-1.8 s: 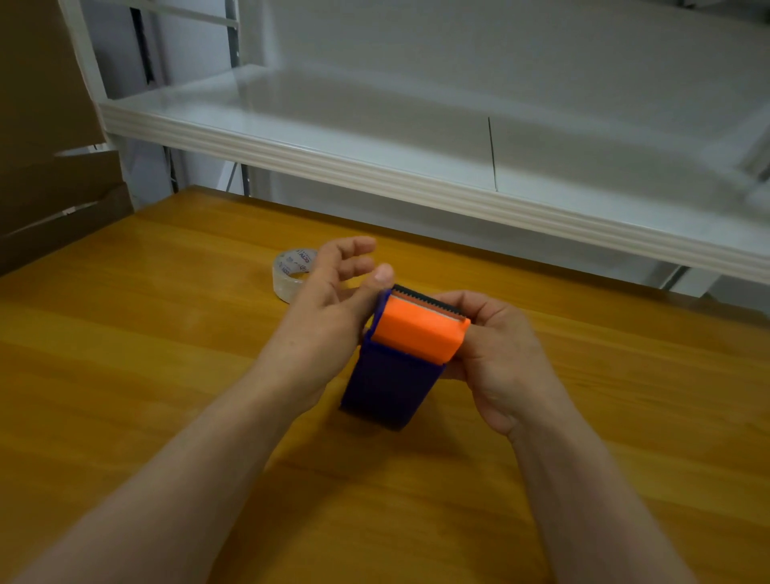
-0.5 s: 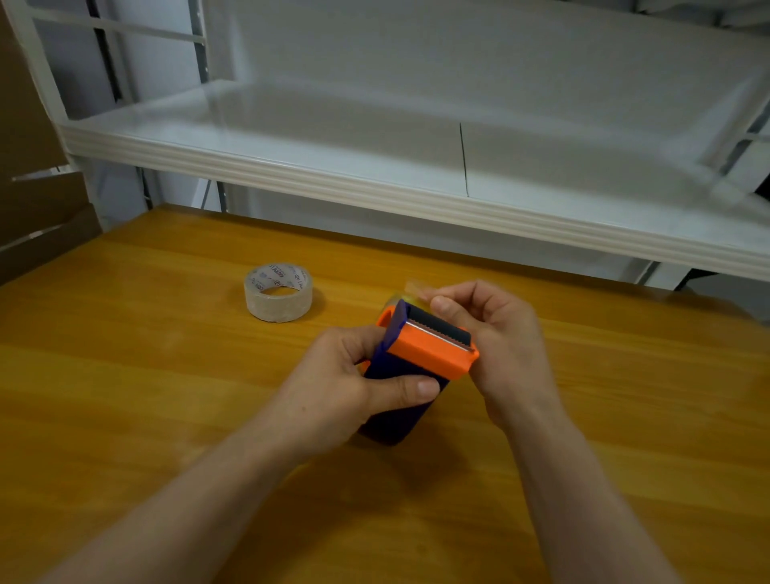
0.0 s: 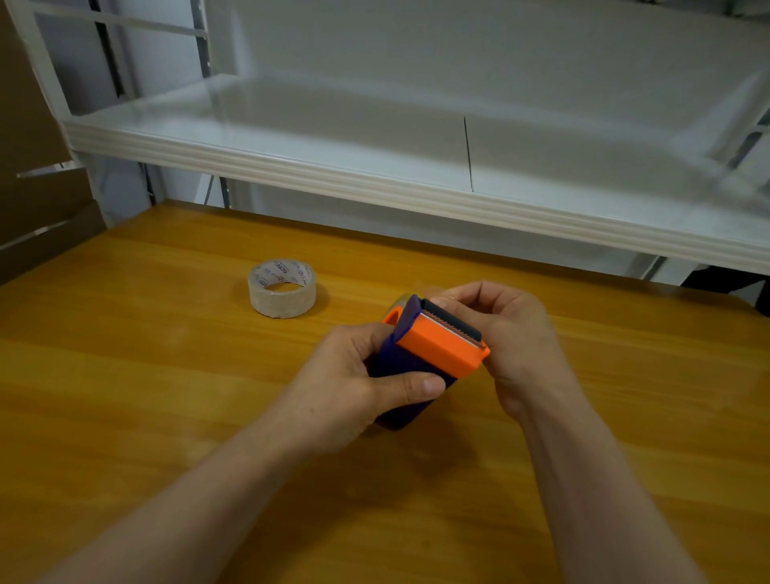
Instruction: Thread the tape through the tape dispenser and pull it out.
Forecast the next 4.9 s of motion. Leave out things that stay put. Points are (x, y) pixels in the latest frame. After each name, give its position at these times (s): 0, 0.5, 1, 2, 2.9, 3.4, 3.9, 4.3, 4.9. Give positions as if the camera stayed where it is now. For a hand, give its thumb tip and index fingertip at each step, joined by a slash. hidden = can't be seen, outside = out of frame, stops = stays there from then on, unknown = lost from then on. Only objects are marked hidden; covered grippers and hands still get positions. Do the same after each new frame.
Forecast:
blue and orange tape dispenser with tape roll: (423, 358) (394, 322) (391, 305) (393, 301) (388, 289) (410, 307) (385, 289) (383, 285) (398, 290)
left hand: (444, 383)/(440, 355) (406, 344)/(407, 317) (412, 339)/(412, 301) (418, 348)/(422, 307) (424, 343)/(421, 305) (420, 349)/(423, 316) (387, 338)/(393, 305) (393, 333)/(394, 302) (415, 340)/(412, 287)
right hand: (431, 300)/(439, 304) (407, 263)/(409, 261) (406, 235)/(412, 237) (403, 249)/(409, 204) (410, 222)/(412, 224) (427, 216)/(432, 221) (411, 214)/(413, 216) (417, 201)/(427, 201) (420, 209)/(427, 206)

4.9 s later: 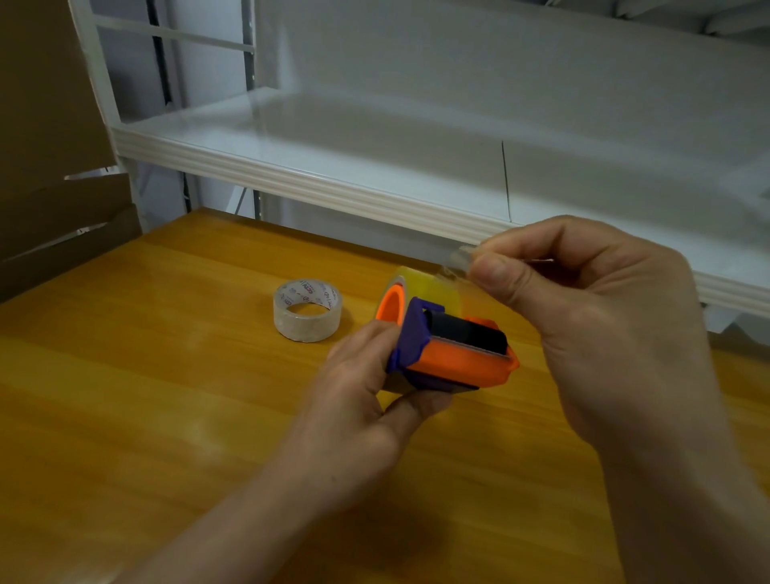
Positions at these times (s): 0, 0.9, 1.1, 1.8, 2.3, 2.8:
left hand: (450, 394)/(451, 336) (445, 390)/(444, 357) (445, 384)/(445, 351) (436, 384)/(437, 338) (446, 403)/(454, 344) (453, 406)/(461, 353)
right hand: (472, 259)/(483, 259) (496, 236)/(503, 249) (492, 242)/(503, 248) (472, 263)/(478, 262) (506, 286)/(508, 269) (515, 314)/(509, 301)

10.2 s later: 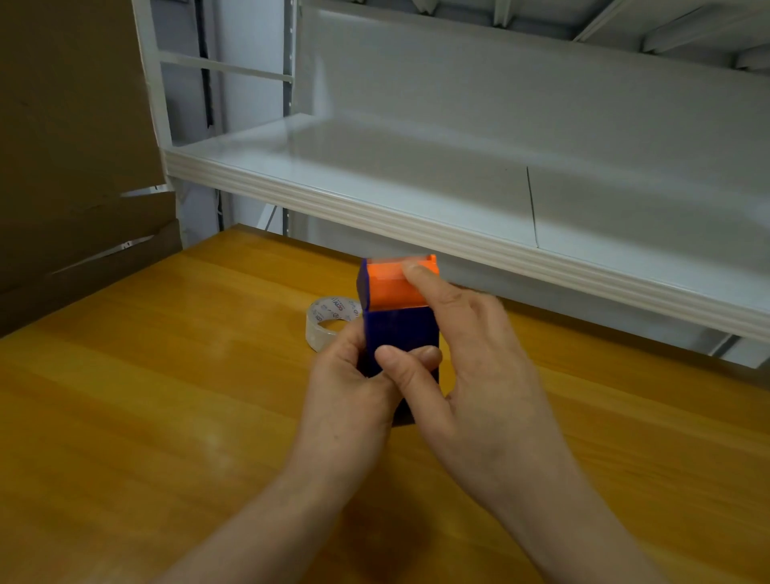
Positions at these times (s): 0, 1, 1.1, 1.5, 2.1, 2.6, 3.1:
blue and orange tape dispenser with tape roll: (399, 330) (476, 366) (481, 359) (472, 354) (498, 410) (464, 426) (467, 424)
left hand: (437, 359)/(429, 323) (431, 361)/(392, 294) (427, 351)/(389, 303) (515, 438)/(465, 412) (350, 337)/(371, 353) (354, 395)/(385, 361) (351, 395)/(382, 350)
right hand: (389, 347)/(409, 255) (454, 354)/(472, 268) (461, 344)/(479, 263) (449, 343)/(471, 265) (445, 387)/(421, 363) (416, 411)/(395, 360) (412, 416)/(408, 340)

